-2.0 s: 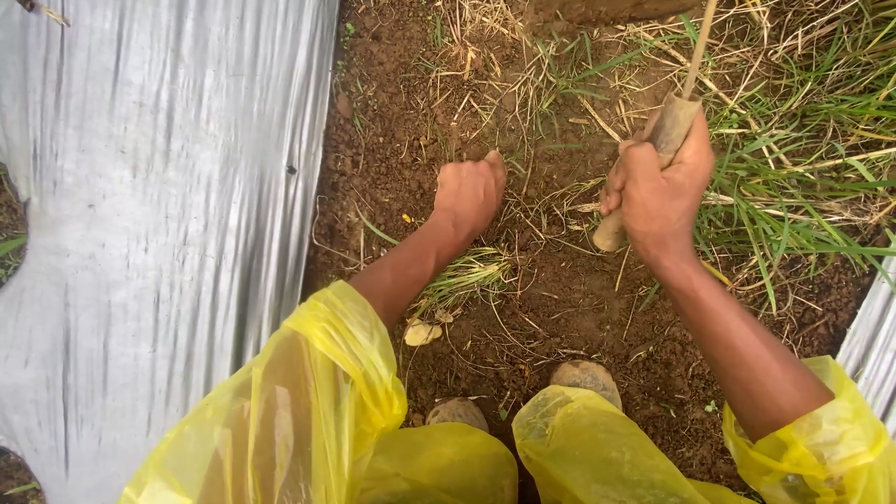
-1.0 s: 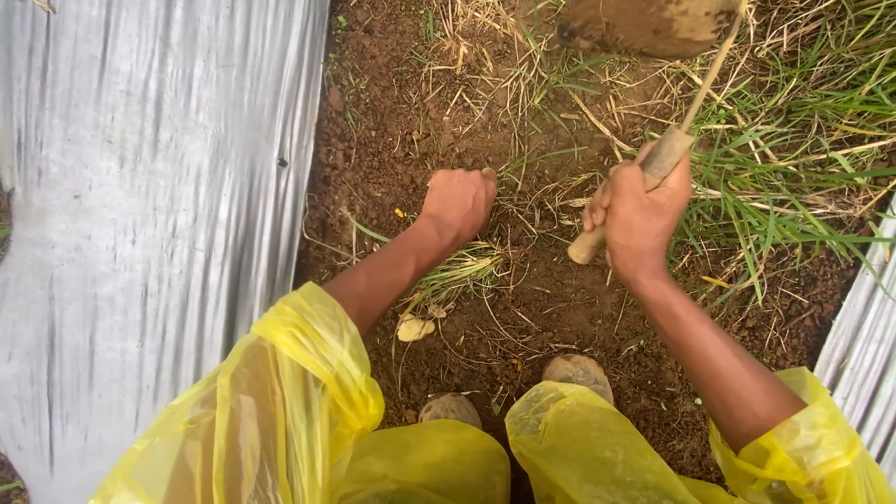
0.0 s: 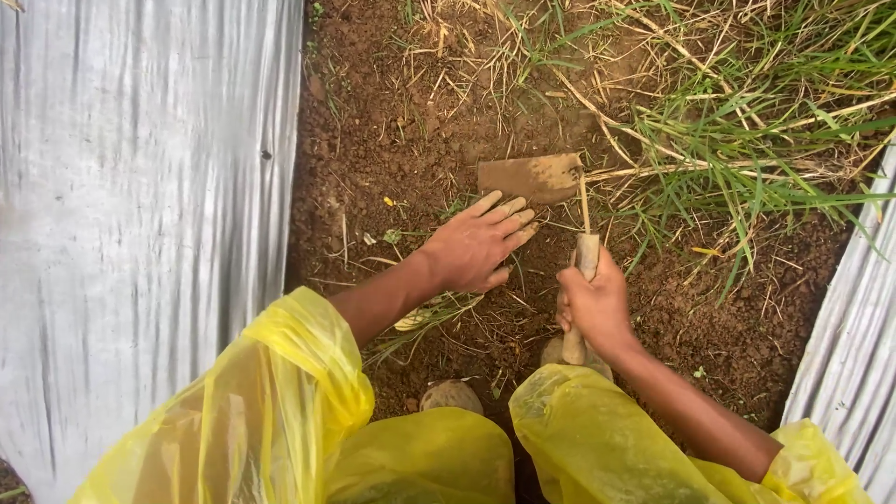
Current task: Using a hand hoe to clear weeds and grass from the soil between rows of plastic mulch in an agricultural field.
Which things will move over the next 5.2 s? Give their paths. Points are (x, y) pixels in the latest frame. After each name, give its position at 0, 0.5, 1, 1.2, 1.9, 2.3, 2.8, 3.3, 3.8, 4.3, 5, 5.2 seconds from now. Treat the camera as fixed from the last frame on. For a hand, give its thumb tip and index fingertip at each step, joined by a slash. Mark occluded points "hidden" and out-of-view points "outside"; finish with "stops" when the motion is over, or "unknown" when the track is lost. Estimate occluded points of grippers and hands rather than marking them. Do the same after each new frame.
hand hoe with wooden handle: (587, 232) (705, 141) (619, 192) (742, 136) (686, 185) (795, 149) (863, 196) (799, 177) (685, 151) (741, 138) (626, 99) (524, 176)
bunch of long dry grass stalks: (637, 172) (637, 172) (637, 172) (637, 172) (637, 172) (637, 172) (738, 153) (588, 188) (441, 280) stops
left hand: (511, 274)/(532, 231) (515, 249)/(521, 194) (498, 261)/(492, 224) (517, 243)/(505, 214) (563, 182)/(556, 185) (555, 160)/(542, 194) (607, 173)/(610, 147) (467, 185)/(498, 185) (427, 225)/(442, 173) (473, 190)/(499, 182) (437, 233)/(432, 217) (435, 233)/(447, 197)
right hand: (565, 277)/(564, 264) (644, 184)/(661, 171) (595, 236)/(601, 227) (670, 183)/(689, 172) (652, 229)/(658, 202) (719, 193)/(748, 179) (781, 232)/(807, 225) (726, 226)/(754, 220) (635, 205)/(645, 184) (670, 182)/(690, 173) (579, 143)/(588, 141) (523, 209)/(522, 207)

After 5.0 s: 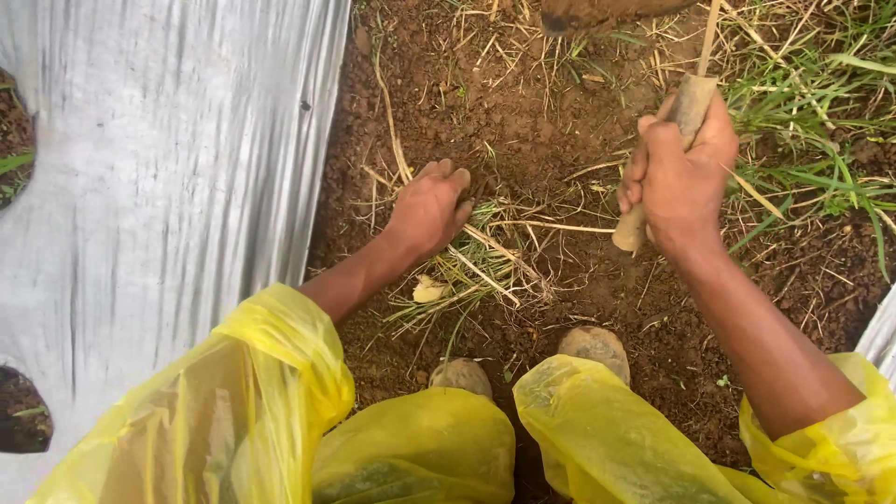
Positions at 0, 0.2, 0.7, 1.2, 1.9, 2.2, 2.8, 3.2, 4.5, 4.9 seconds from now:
hand hoe with wooden handle: (701, 77) (573, 154) (637, 167) (657, 173) (641, 152) (687, 63) (621, 59) (559, 117) (766, 53) (727, 30)
left hand: (470, 207)/(467, 191) (469, 207)/(486, 170) (472, 228)/(485, 207) (480, 168)/(496, 144) (478, 160)/(479, 138) (463, 146)/(472, 132) (453, 203)/(446, 208) (460, 186)/(473, 147) (571, 133)/(611, 106) (551, 65)/(563, 61)
right hand: (640, 122)/(651, 120) (567, 189)/(566, 187) (612, 209)/(608, 200) (631, 211)/(628, 202) (618, 194)/(616, 183) (626, 108)/(637, 109) (582, 112)/(588, 104) (541, 154)/(538, 141) (703, 102)/(714, 93) (685, 76)/(690, 65)

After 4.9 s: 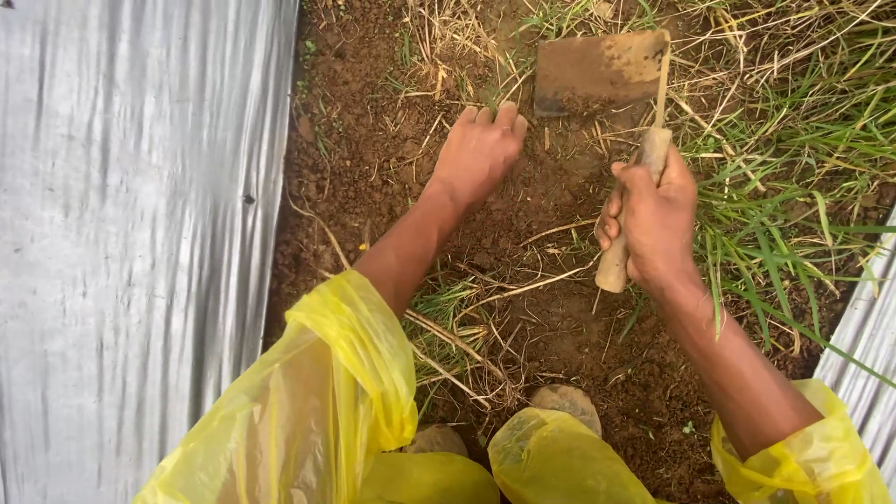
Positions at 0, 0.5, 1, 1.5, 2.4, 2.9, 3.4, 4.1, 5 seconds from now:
hand hoe with wooden handle: (658, 127) (620, 171) (644, 90) (530, 237) (543, 64) (533, 90) (535, 100) (524, 127) (515, 248)
left hand: (500, 139)/(512, 133) (472, 160)/(498, 152) (411, 275)/(416, 261) (437, 271)/(444, 234) (440, 276)/(453, 248) (441, 276)/(453, 247) (439, 277)/(454, 247) (439, 278)/(454, 249) (426, 285)/(427, 252)
right hand: (624, 167)/(628, 156) (589, 212)/(590, 191) (596, 128)/(599, 126) (517, 270)/(512, 259) (514, 86)/(521, 72) (505, 113)/(507, 100) (508, 125)/(515, 110) (508, 162)/(518, 142) (504, 282)/(508, 257)

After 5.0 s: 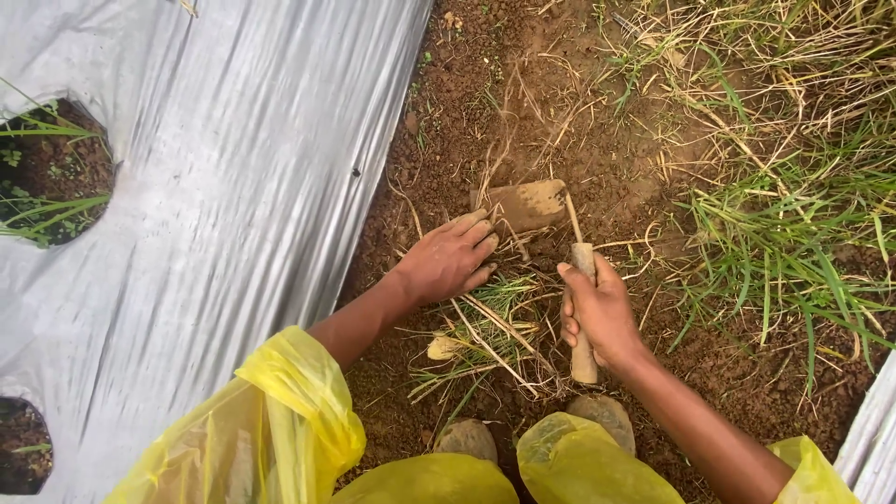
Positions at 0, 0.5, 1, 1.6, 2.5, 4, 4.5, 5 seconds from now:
hand hoe with wooden handle: (581, 242) (668, 73) (654, 108) (621, 224) (601, 220) (587, 216) (635, 184) (635, 183)
left hand: (489, 271)/(490, 244) (477, 269)/(474, 245) (484, 264)/(477, 219) (484, 265)/(495, 218) (521, 297)/(528, 260) (510, 281)/(509, 244) (432, 156)/(428, 108) (416, 116)/(412, 129)
right hand: (569, 269)/(571, 252) (639, 103)/(639, 101) (629, 138)/(637, 124) (600, 249)/(604, 233) (577, 249)/(576, 236) (575, 244)/(575, 228) (626, 212)/(625, 207) (626, 211)/(625, 207)

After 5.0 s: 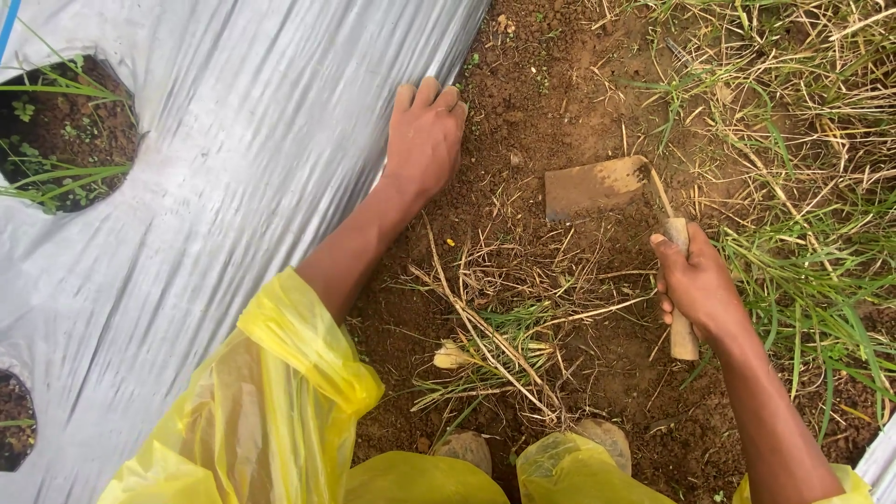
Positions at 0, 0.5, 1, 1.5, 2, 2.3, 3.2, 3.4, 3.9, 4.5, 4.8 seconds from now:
long-bladed green grass tuft: (70, 179) (70, 179) (70, 179) (70, 179) (70, 179) (70, 179) (91, 155) (54, 167) hidden hidden hidden
thin green grass tuft: (81, 87) (81, 87) (81, 87) (81, 87) (81, 87) (81, 87) (81, 87) (81, 87) (81, 87) (123, 83) (94, 96)
left hand: (459, 119)/(452, 132) (462, 100)/(464, 94) (463, 107)/(477, 116) (513, 241)/(519, 201) (487, 301)/(496, 273) (365, 274)/(377, 268) (110, 150)/(107, 141) (69, 153)/(67, 144) (368, 306)/(380, 261) (137, 106)/(137, 97) (118, 124)/(118, 127)

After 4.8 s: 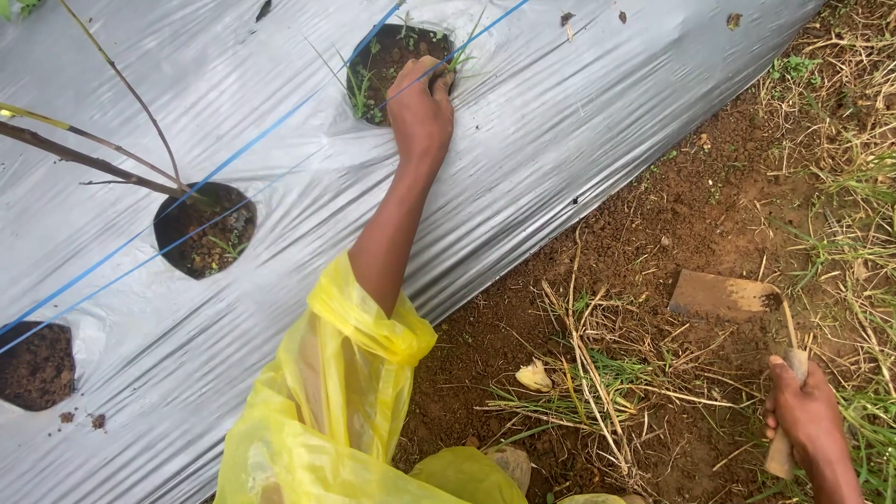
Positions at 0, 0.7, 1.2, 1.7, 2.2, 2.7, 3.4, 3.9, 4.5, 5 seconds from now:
thin green grass tuft: (456, 56) (603, 307) hidden hidden hidden hidden hidden hidden hidden hidden
small green grass tuft: (358, 91) (358, 91) (358, 91) (400, 78) (408, 82) (511, 131) (648, 346) stops
left hand: (443, 79)/(446, 80) (588, 320)/(615, 312) (387, 124)/(343, 97) (401, 108)/(386, 109) (395, 101)/(382, 115) (503, 148)/(503, 151) (531, 230)/(541, 212) (416, 59)/(396, 32) (418, 54)/(418, 61) (438, 41)/(435, 41)

